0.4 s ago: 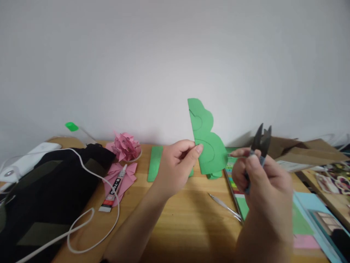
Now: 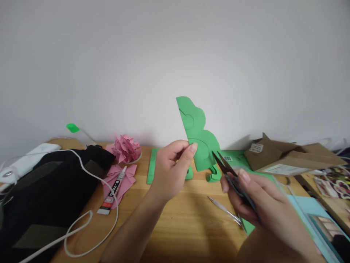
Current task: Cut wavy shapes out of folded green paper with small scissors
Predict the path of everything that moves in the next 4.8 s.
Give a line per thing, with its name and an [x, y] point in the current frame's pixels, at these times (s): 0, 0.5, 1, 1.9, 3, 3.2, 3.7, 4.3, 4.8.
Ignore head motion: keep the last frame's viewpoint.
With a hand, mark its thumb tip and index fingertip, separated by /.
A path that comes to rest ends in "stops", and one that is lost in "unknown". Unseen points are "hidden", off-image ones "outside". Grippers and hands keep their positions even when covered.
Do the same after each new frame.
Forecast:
folded green paper with wavy outline: [198, 133] [205, 137] [201, 135] [200, 136] [204, 138] [204, 138] [205, 139] [202, 138] [211, 142]
small scissors with blue handles: [234, 180] [233, 180] [226, 174] [224, 171] [227, 178] [228, 179] [228, 181] [231, 183] [229, 179]
left hand: [195, 145]/[184, 166] [202, 150]/[188, 170] [200, 149]/[190, 169] [199, 151]/[186, 173] [200, 156]/[198, 176] [200, 157]/[196, 177] [199, 157]/[189, 179] [197, 154]/[189, 174] [202, 159]/[192, 177]
right hand: [234, 169]/[223, 193] [230, 167]/[219, 192] [226, 163]/[221, 190] [225, 165]/[227, 196] [229, 171]/[237, 205] [231, 173]/[238, 208] [230, 174]/[243, 212] [232, 172]/[222, 202] [231, 169]/[223, 199]

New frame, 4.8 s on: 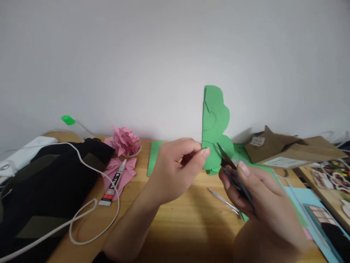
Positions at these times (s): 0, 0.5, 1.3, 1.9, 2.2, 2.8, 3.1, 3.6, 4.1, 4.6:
folded green paper with wavy outline: [214, 134] [196, 123] [211, 130] [213, 133] [213, 133] [215, 133] [218, 135] [219, 136] stops
small scissors with blue handles: [233, 171] [235, 179] [234, 174] [233, 171] stops
left hand: [205, 151]/[194, 169] [194, 133]/[183, 154] [205, 146]/[198, 164] [208, 149]/[201, 169] [208, 150]/[200, 171] [209, 151]/[203, 170] [211, 153]/[198, 173] [212, 153]/[196, 173] [209, 152]/[195, 171] [209, 154]/[195, 173]
right hand: [235, 161]/[226, 191] [237, 165]/[228, 199] [233, 161]/[221, 187] [235, 159]/[227, 190] [235, 160]/[228, 190] [236, 161]/[237, 198] [237, 164]/[229, 194] [240, 163]/[230, 195] [237, 163]/[229, 194] [235, 166]/[236, 199]

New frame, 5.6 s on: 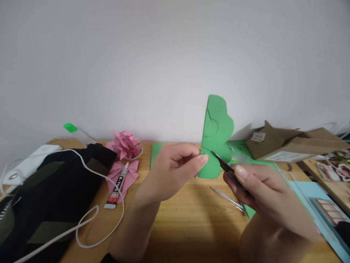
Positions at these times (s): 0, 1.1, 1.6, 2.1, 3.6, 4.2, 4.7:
folded green paper with wavy outline: [217, 139] [214, 133] [215, 128] [229, 138] [229, 141] [248, 160] [256, 185]
small scissors with blue handles: [230, 171] [230, 171] [230, 173] [239, 176] [241, 174] [259, 194] [270, 232]
left hand: [207, 157]/[192, 175] [201, 154]/[185, 175] [196, 155]/[178, 179] [209, 163]/[188, 184] [215, 164]/[195, 186] [238, 186]/[217, 203] [246, 224]/[224, 248]
right hand: [233, 165]/[243, 197] [229, 167]/[239, 199] [227, 164]/[262, 213] [240, 174]/[262, 209] [240, 170]/[265, 209] [266, 196]/[286, 231] [279, 239]/outside

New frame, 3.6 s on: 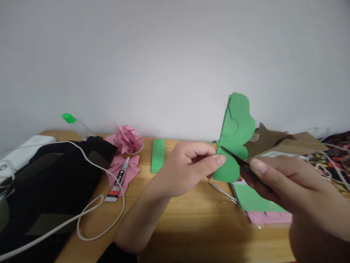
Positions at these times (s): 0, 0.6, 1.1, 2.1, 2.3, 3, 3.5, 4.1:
folded green paper with wavy outline: [235, 138] [249, 155] [256, 178] [192, 192] stops
small scissors with blue handles: [246, 167] [288, 200] outside [216, 199] [216, 198] [269, 221] outside outside
small rounded green paper offcut: hidden hidden hidden [183, 214] [184, 217] [241, 213] [284, 240] [280, 235]
plastic pack of green craft paper: [256, 197] [256, 197] [256, 197] [256, 197] [256, 197] [256, 197] [288, 198] [274, 186]
left hand: [226, 157]/[206, 176] [243, 177]/[224, 193] [250, 209]/[231, 229] [183, 210]/[178, 225] [183, 213]/[178, 229] [225, 209]/[222, 207] [241, 210]/[234, 206] [251, 188]/[250, 187]
right hand: [247, 163]/[266, 196] [268, 185]/[280, 215] [277, 220]/[291, 251] [218, 194]/[215, 212] [214, 198]/[212, 211] [246, 219]/[246, 224] [288, 246]/[290, 254] [286, 246]/[281, 246]

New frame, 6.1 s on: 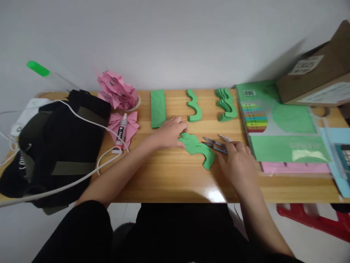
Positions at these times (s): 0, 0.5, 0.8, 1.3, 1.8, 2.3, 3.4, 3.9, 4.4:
folded green paper with wavy outline: [197, 147] [197, 153] [196, 156] [198, 152] [199, 154] [199, 156] [198, 155] [199, 156] [193, 155]
left hand: [184, 147]/[185, 134] [181, 152]/[183, 142] [189, 154]/[188, 141] [184, 150]/[185, 147] [182, 150]/[180, 152] [184, 154]/[184, 155] stops
right hand: [219, 150]/[221, 143] [206, 160]/[204, 158] [207, 166]/[207, 169] [208, 157]/[207, 157] [213, 156]/[210, 157] [215, 159]/[212, 161] [212, 159]/[206, 157] [207, 159]/[208, 154] [202, 156]/[199, 159]

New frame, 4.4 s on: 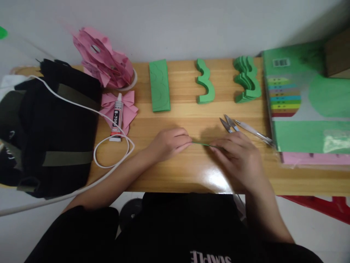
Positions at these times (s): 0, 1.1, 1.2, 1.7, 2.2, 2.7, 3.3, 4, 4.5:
folded green paper with wavy outline: [202, 144] [232, 136] [236, 128] [234, 117] [239, 111] hidden hidden hidden hidden
left hand: [192, 142]/[191, 144] [229, 130]/[204, 136] [226, 125]/[201, 134] [223, 117]/[203, 134] [228, 110]/[206, 128] unknown
right hand: [213, 146]/[209, 148] [252, 115]/[259, 135] [284, 93]/[288, 130] [319, 111]/[311, 144] [326, 97]/[316, 126] unknown

